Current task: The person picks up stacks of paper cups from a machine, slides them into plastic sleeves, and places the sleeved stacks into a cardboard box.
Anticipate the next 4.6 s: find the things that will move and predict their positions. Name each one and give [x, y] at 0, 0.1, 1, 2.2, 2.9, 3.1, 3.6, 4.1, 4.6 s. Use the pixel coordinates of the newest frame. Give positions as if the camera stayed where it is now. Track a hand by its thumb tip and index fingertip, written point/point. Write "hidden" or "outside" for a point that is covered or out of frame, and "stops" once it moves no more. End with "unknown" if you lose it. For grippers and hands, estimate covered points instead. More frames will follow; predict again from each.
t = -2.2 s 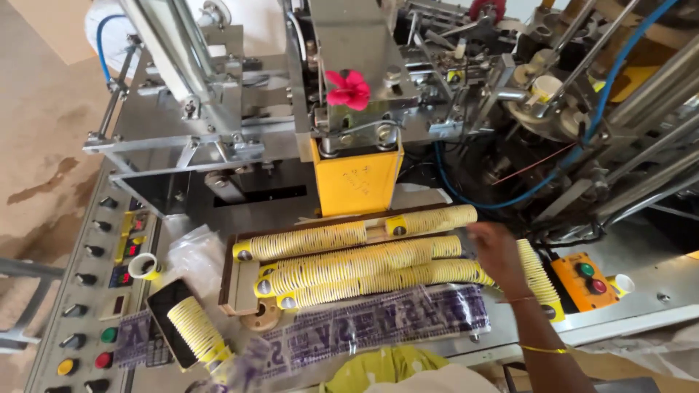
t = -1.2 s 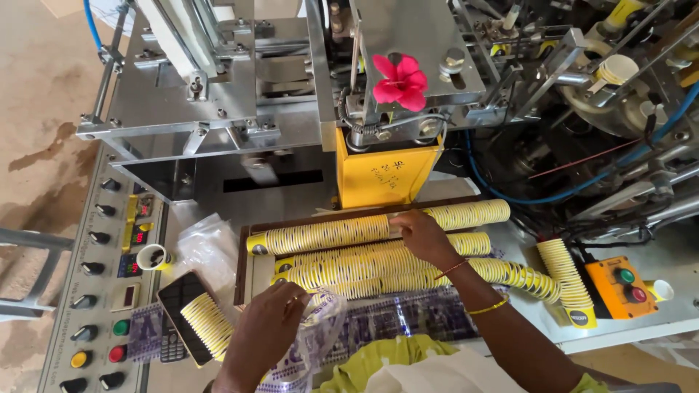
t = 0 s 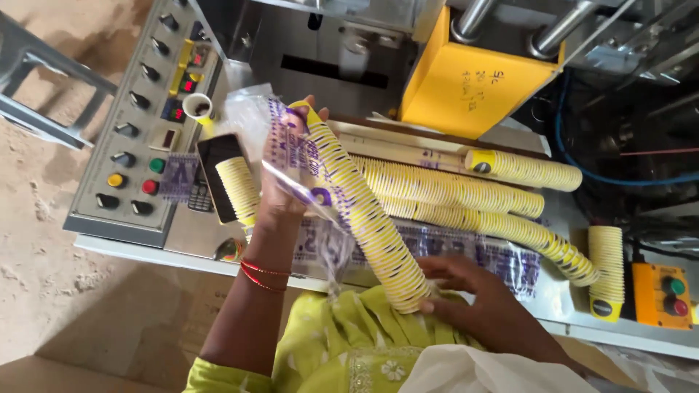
long stack of yellow paper cups: [362, 210] [362, 213] [366, 230] [368, 240] [371, 240] [370, 242] [371, 243] [372, 244] [378, 255]
clear plastic sleeve with purple print: [308, 180] [306, 184] [309, 199] [308, 208] [310, 210] [308, 214] [310, 217] [309, 219] [314, 231]
left hand: [288, 120]/[301, 107] [288, 128]/[301, 115] [292, 143]/[310, 133] [292, 152]/[312, 137] [298, 152]/[314, 137] [296, 154]/[315, 137] [301, 149]/[318, 133] [299, 150]/[321, 133] [304, 164]/[336, 132]
right hand: [423, 305]/[413, 269] [438, 311]/[429, 277] [447, 344]/[428, 322] [430, 342]/[414, 312] [427, 334]/[406, 295] [424, 332]/[405, 297] [416, 324]/[398, 288] [410, 312]/[396, 270] [414, 305]/[395, 263]

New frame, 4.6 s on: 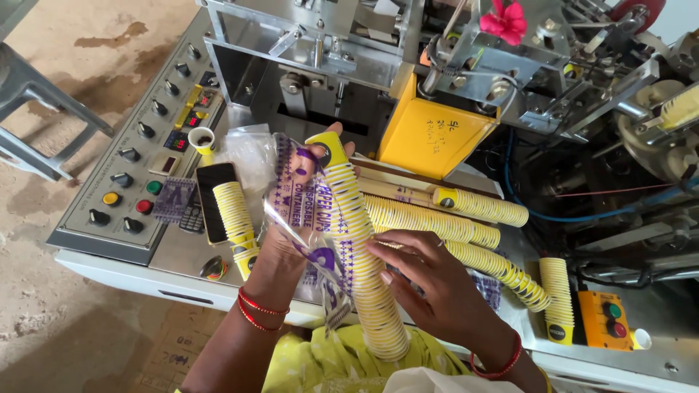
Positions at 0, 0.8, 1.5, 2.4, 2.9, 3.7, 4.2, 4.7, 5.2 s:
long stack of yellow paper cups: [357, 246] [366, 252] [377, 257] [393, 251] [358, 260] [324, 250] [312, 228] [368, 276] [376, 226]
clear plastic sleeve with purple print: [306, 218] [314, 230] [328, 240] [335, 217] [313, 212] [303, 221] [301, 224] [366, 274] [381, 214]
left hand: [303, 161]/[328, 141] [315, 175]/[328, 167] [324, 187]/[341, 167] [321, 164]/[329, 125] [308, 166]/[304, 160] [335, 297]/[335, 287] [386, 259]/[385, 247] [380, 295]/[380, 236] [374, 241]/[341, 215]
right hand: [386, 281]/[372, 244] [389, 266]/[374, 229] [395, 252]/[383, 214] [378, 209]/[405, 152] [347, 222]/[338, 166] [375, 327]/[355, 272] [372, 252]/[365, 200] [395, 270]/[428, 291] [406, 248]/[406, 260]

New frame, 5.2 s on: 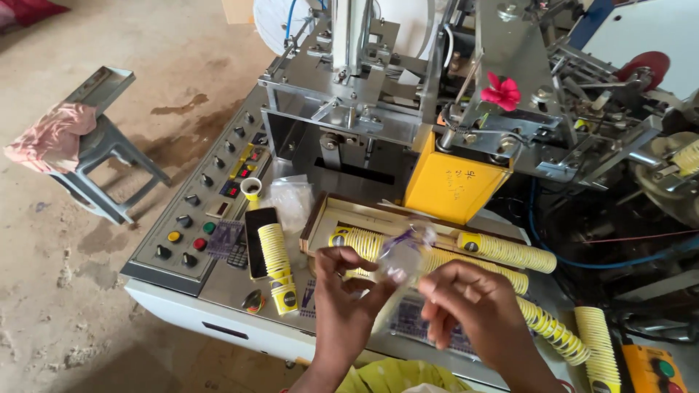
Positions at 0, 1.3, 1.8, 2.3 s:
long stack of yellow paper cups: [395, 273] [414, 263] [410, 283] [403, 321]
clear plastic sleeve with purple print: [400, 262] [414, 261] [410, 282] [403, 321]
left hand: [393, 288]/[364, 262] [371, 286]/[385, 276] [398, 316]/[401, 283] [398, 317]/[402, 296]
right hand: [423, 294]/[423, 306] [444, 239]/[434, 228] unknown

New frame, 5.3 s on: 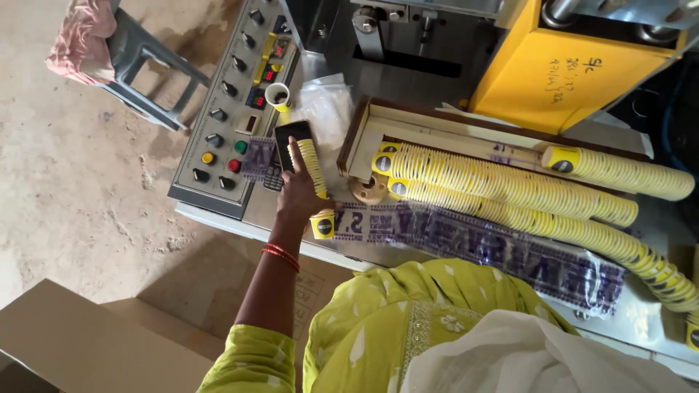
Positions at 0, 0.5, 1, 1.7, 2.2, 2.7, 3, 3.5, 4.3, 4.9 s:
medium stack of yellow paper cups: [617, 174] [617, 174] [617, 174] [490, 143] [410, 122] [410, 122] [410, 122] [410, 122] [410, 125] [429, 131]
short stack of yellow paper cups: [312, 183] [315, 184] [317, 185] [342, 99] [497, 194] [526, 133] [510, 141] [500, 139] [531, 143] [543, 153]
left hand: [339, 211]/[290, 144] [331, 211]/[292, 141] [331, 206]/[295, 136] [374, 140]/[310, 46] [497, 252]/[472, 144] [434, 211]/[416, 174] [438, 213]/[429, 186] [490, 169]/[486, 153] [513, 140]/[514, 123] [426, 257]/[431, 251]

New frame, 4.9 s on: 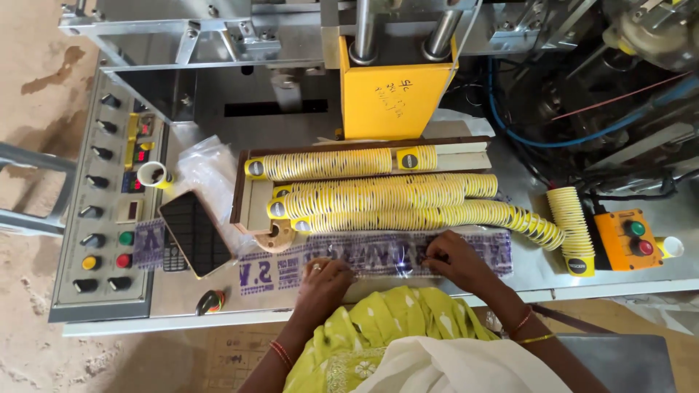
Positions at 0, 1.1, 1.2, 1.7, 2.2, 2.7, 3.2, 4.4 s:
medium stack of yellow paper cups: [315, 165] [315, 165] [315, 165] [315, 165] [315, 165] [315, 165] [315, 165] [331, 176]
clear plastic sleeve with purple print: [371, 257] [373, 263] [373, 261] [360, 250] [394, 263] [395, 296] [388, 285] [330, 219]
left hand: [350, 286]/[353, 279] [358, 289]/[358, 264] [339, 279]/[348, 262] [259, 272]/[257, 262] [340, 271]/[321, 254] [383, 293]/[388, 279] [396, 286]/[373, 300] [277, 189]/[279, 191]
right hand: [426, 271]/[431, 255] [400, 285]/[395, 271] [403, 277]/[401, 269] [462, 235]/[457, 222] [469, 238]/[466, 238] [413, 262]/[408, 257] [397, 268]/[405, 263] [386, 179]/[393, 174]

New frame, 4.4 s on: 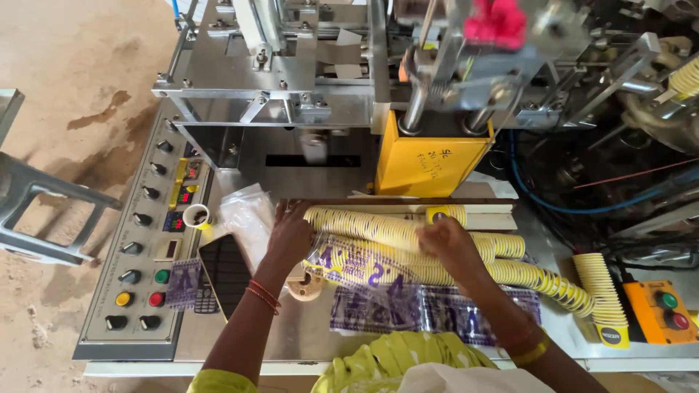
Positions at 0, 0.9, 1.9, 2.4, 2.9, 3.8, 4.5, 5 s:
medium stack of yellow paper cups: [366, 227] [413, 371] [407, 387] outside [393, 384] outside outside outside
clear plastic sleeve with purple print: [358, 267] [356, 298] outside [407, 368] [401, 354] outside outside outside
left hand: [311, 234]/[312, 237] [333, 219]/[335, 205] outside [343, 385]/[351, 351] outside/[375, 389] outside outside [319, 389]/outside
right hand: [421, 235]/[426, 230] [383, 318]/[366, 260] outside [455, 371]/[434, 339] [468, 322]/[456, 299] [407, 391]/[395, 382] outside outside

